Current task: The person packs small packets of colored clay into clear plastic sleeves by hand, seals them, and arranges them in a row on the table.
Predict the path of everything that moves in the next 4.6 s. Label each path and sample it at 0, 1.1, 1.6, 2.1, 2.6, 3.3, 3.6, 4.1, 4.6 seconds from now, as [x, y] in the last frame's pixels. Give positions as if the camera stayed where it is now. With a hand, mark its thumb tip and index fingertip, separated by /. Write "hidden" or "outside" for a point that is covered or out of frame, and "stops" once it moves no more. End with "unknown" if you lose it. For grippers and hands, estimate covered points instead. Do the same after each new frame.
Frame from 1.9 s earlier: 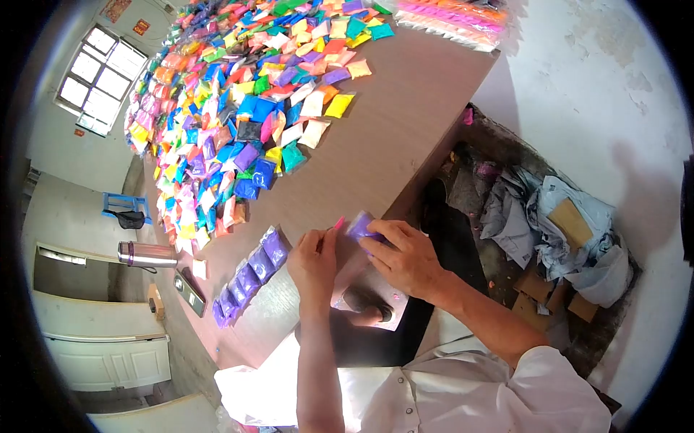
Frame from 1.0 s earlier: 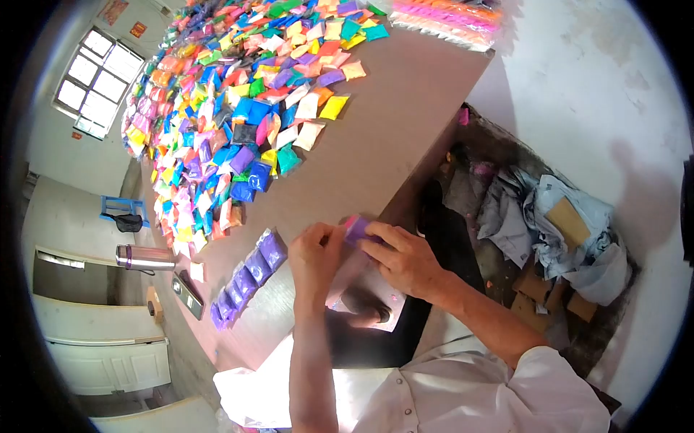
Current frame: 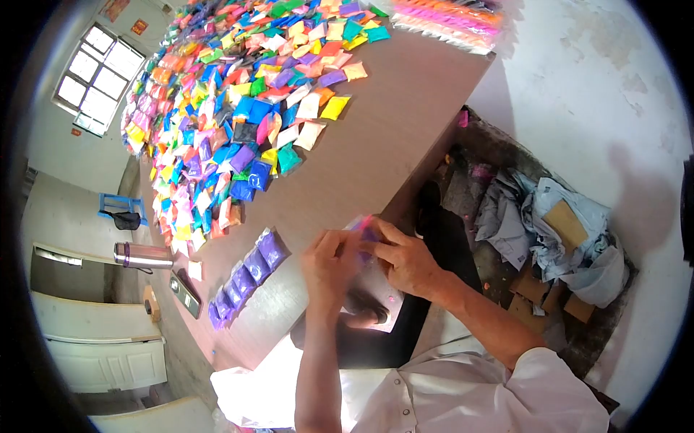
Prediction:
pink plastic clay knife: [362, 227] [356, 222] [361, 246] [352, 239] [348, 231] [353, 242] [362, 250] [334, 255] [256, 322]
purple clay packet: [364, 232] [446, 196] [378, 230] [364, 242] [362, 242] [366, 240] [364, 238] [358, 245] [322, 246]
left hand: [350, 233]/[345, 236] [356, 231]/[355, 229] [353, 253]/[349, 255] [343, 245]/[340, 249] [343, 234]/[340, 236] [346, 245]/[342, 247] [348, 254]/[344, 257] [332, 262]/[328, 266] [256, 327]/[259, 330]
right hand: [379, 259]/[362, 246] [459, 205]/[456, 195] [392, 234]/[388, 232] [370, 247]/[369, 243] [371, 246]/[370, 242] [374, 243]/[372, 239] [374, 242]/[373, 242] [373, 246]/[372, 251] [330, 261]/[323, 246]

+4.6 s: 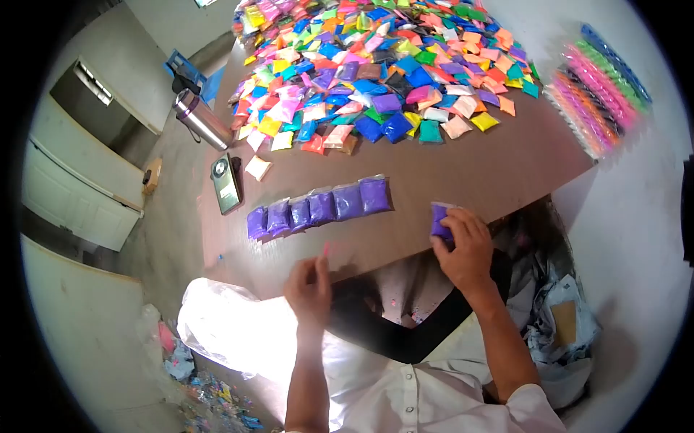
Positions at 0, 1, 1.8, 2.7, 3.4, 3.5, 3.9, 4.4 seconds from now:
pink plastic clay knife: [324, 254] [343, 250] [420, 255] [303, 246] [276, 246] stops
purple clay packet: [442, 221] [443, 224] [511, 234] [419, 230] [312, 210] [300, 212] stops
left hand: [322, 259]/[321, 264] [339, 255]/[335, 255] [419, 262]/[415, 259] [301, 250]/[299, 252] [271, 254]/[275, 255] stops
right hand: [438, 237]/[446, 221] [440, 240]/[439, 214] [512, 246]/[516, 226] [420, 249]/[418, 222] [313, 224]/[299, 203] [305, 223]/[289, 203] [295, 223]/[283, 203] [296, 227]/[281, 202]

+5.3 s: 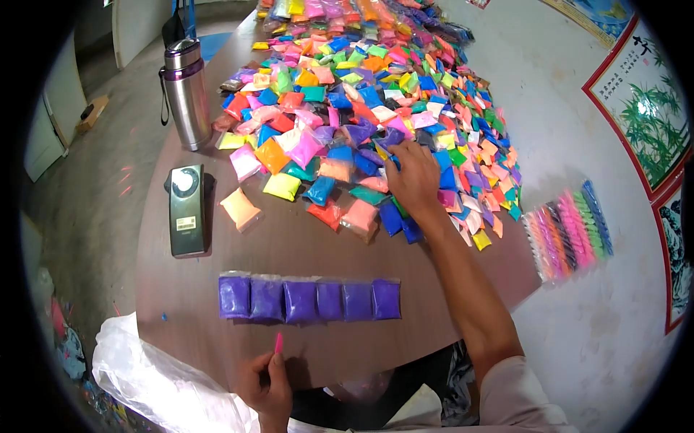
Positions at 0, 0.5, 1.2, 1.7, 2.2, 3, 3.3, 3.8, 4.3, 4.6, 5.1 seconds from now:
pink plastic clay knife: [279, 349] [280, 349] [305, 347] [294, 354] stops
purple clay packet: [388, 139] [369, 126] [436, 330] [405, 365] [406, 366] [407, 366] [402, 366] [403, 359] [404, 348] [403, 355] [398, 360]
left hand: [273, 355]/[271, 358] [279, 354]/[276, 354] [310, 362]/[310, 362] [395, 352]/[396, 350] [401, 358]/[397, 348] [400, 355]/[394, 351] [391, 356]/[390, 350] [400, 356]/[395, 351] [398, 357]/[390, 350] [414, 363]/[406, 351] [407, 365]/[399, 352]
right hand: [391, 161]/[393, 151] [378, 133]/[379, 118] [436, 335]/[439, 326] [413, 377]/[418, 369] [409, 351]/[404, 348] [408, 354]/[405, 347] [407, 354]/[401, 348] [410, 354]/[405, 343] [415, 344]/[407, 335] [410, 346]/[405, 339] [406, 352]/[400, 345]

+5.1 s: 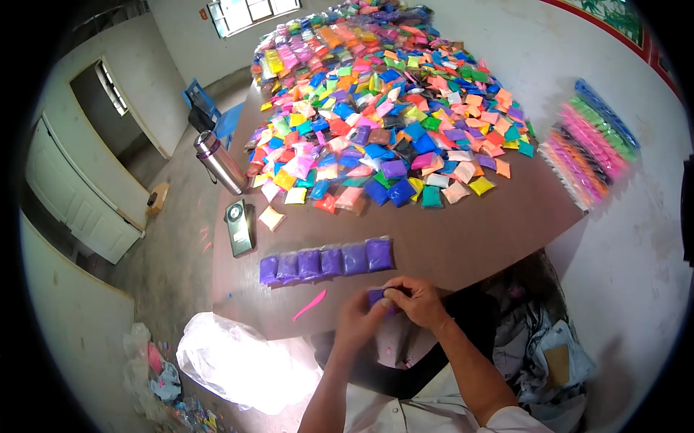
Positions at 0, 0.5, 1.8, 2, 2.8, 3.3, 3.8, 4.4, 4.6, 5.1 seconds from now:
light purple clay packet: [394, 169] [394, 169] [394, 169] [394, 169] [394, 169] [394, 169] [406, 180] [401, 280] [400, 282] [419, 221]
left hand: [390, 304]/[386, 295] [379, 294]/[381, 294] [370, 294]/[372, 301] [366, 295]/[367, 303] [373, 293]/[374, 301] [373, 298]/[373, 304] [367, 293]/[370, 296] [359, 285]/[367, 290] stops
right hand: [387, 293]/[385, 288] [386, 294]/[385, 292] [389, 292]/[386, 292] [388, 292]/[387, 292] [392, 278]/[394, 278] [400, 181]/[400, 167] [406, 178]/[408, 178] [405, 274]/[402, 280] [402, 276]/[399, 281] [417, 219]/[417, 228]

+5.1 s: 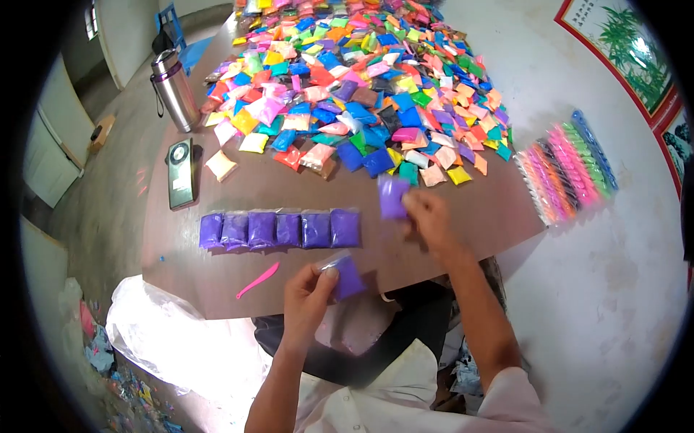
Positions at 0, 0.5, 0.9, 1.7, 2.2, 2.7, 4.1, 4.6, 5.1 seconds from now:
light purple clay packet: [394, 198] [388, 144] stops
left hand: [334, 268]/[338, 276] [340, 276]/[342, 281] [348, 280]/[346, 267] [344, 275]/[342, 276] [341, 278]/[339, 278] [354, 285]/[348, 281] [329, 272]/[335, 276] [345, 277]/[345, 280] [347, 281]/[347, 276]
right hand: [404, 198]/[399, 207] [365, 265]/[360, 262] [352, 267]/[347, 266] [348, 271]/[346, 262] [360, 264]/[352, 256] [354, 270]/[349, 262] [352, 268]/[347, 270] [354, 262]/[351, 265] [367, 256]/[360, 259]

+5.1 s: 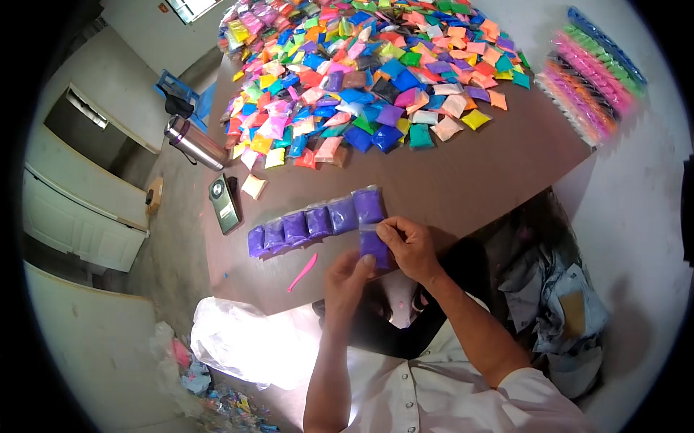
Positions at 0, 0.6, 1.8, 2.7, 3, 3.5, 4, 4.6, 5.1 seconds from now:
purple clay packet: [376, 248] [366, 263] [366, 260] [364, 260] [367, 262] [362, 269] [366, 261] [407, 316] [437, 298]
left hand: [370, 256]/[373, 251] [373, 258]/[371, 251] [349, 251]/[356, 254] [344, 251]/[353, 255] [351, 253]/[357, 251] [343, 253]/[349, 254] [343, 250]/[353, 253] [388, 298]/[388, 300] [439, 301]/[438, 295]
right hand: [381, 228]/[380, 232] [372, 246]/[373, 245] [367, 257]/[377, 251] [364, 260]/[367, 249] [364, 265]/[367, 252] [363, 265]/[366, 255] [370, 254]/[372, 251] [411, 298]/[406, 297] [457, 289]/[448, 285]

